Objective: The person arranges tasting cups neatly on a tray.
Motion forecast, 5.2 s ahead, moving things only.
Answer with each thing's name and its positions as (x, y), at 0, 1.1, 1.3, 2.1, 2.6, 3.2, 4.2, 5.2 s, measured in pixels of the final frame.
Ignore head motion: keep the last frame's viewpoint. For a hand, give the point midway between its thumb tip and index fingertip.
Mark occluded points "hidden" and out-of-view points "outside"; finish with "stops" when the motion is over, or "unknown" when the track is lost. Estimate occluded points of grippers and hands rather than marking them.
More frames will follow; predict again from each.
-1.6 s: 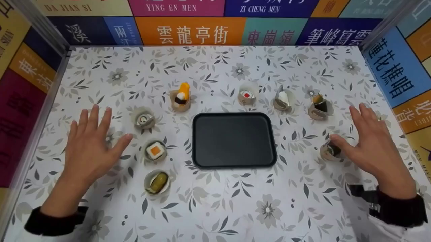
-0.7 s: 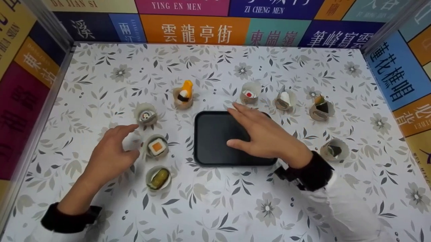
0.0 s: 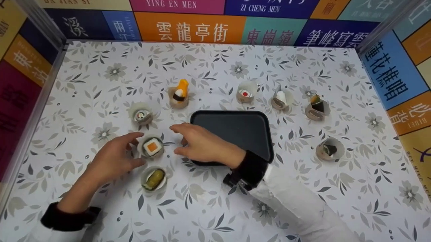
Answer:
paper cup with orange-centered square sushi: (152, 148) (153, 146) (155, 142) (186, 121) (198, 118) (201, 119) stops
left hand: (149, 145) (155, 146) (157, 143) (189, 122) (201, 121) (201, 120) (190, 117) (136, 109)
right hand: (177, 136) (162, 147) (163, 144) (194, 120) (205, 118) (207, 119) (216, 112) (158, 110)

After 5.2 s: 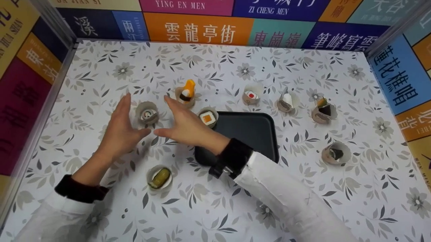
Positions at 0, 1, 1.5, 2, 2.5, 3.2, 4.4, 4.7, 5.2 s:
paper cup with multicolor-centered sushi roll: (147, 114) (147, 113) (145, 107) (159, 101) (197, 97) (227, 103) (230, 116) stops
left hand: (143, 109) (153, 114) (155, 108) (167, 102) (202, 99) (229, 103) (231, 116) stops
right hand: (165, 109) (156, 115) (154, 107) (169, 100) (206, 98) (235, 104) (237, 117) stops

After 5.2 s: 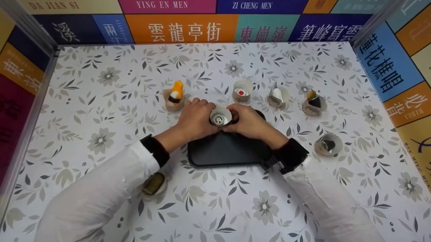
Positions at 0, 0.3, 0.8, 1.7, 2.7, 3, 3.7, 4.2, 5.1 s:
left hand: (222, 117) (221, 113) (182, 96) (170, 98) (188, 87) (202, 89) (235, 85) (242, 92) (248, 99)
right hand: (228, 118) (237, 112) (231, 96) (195, 90) (211, 83) (222, 80) (256, 84) (252, 89) (257, 94)

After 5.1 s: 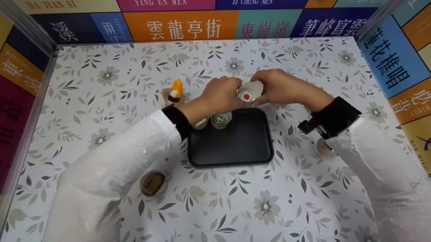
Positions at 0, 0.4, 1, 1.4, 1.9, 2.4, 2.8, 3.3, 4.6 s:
paper cup with red-centered sushi roll: (249, 93) (247, 106) (247, 114) (246, 116) (246, 116) (252, 120) stops
left hand: (249, 97) (247, 109) (243, 116) (241, 116) (241, 116) (250, 105) (262, 100) (270, 95) (277, 90)
right hand: (258, 92) (257, 106) (253, 114) (252, 115) (252, 115) (273, 102) (292, 97) (288, 93) (288, 91)

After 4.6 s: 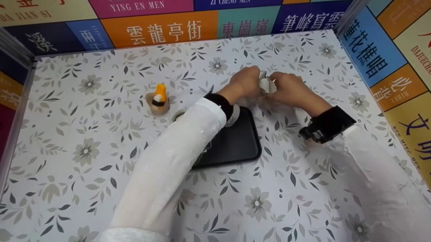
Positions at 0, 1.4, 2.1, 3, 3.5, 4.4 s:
paper cup with white and gray sushi: (265, 85) (250, 108) (247, 111) (245, 114) stops
left hand: (261, 87) (248, 112) (245, 114) (243, 114) (222, 111) (150, 108)
right hand: (271, 88) (256, 110) (252, 113) (253, 111) (251, 102) (193, 99)

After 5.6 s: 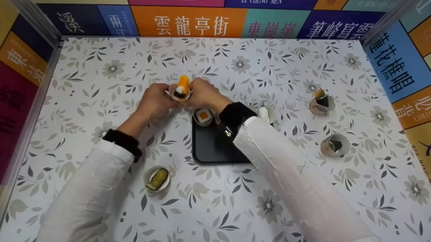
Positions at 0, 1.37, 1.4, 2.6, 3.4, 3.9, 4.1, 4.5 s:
paper cup with yellow-orange nigiri: (180, 91) (198, 120) (198, 122) (204, 144) stops
left hand: (184, 96) (201, 129) (201, 130) (200, 149) (199, 147) (174, 144) (162, 160) (152, 174)
right hand: (190, 100) (207, 127) (207, 128) (214, 149) (215, 148) (216, 154) (200, 168) (175, 175)

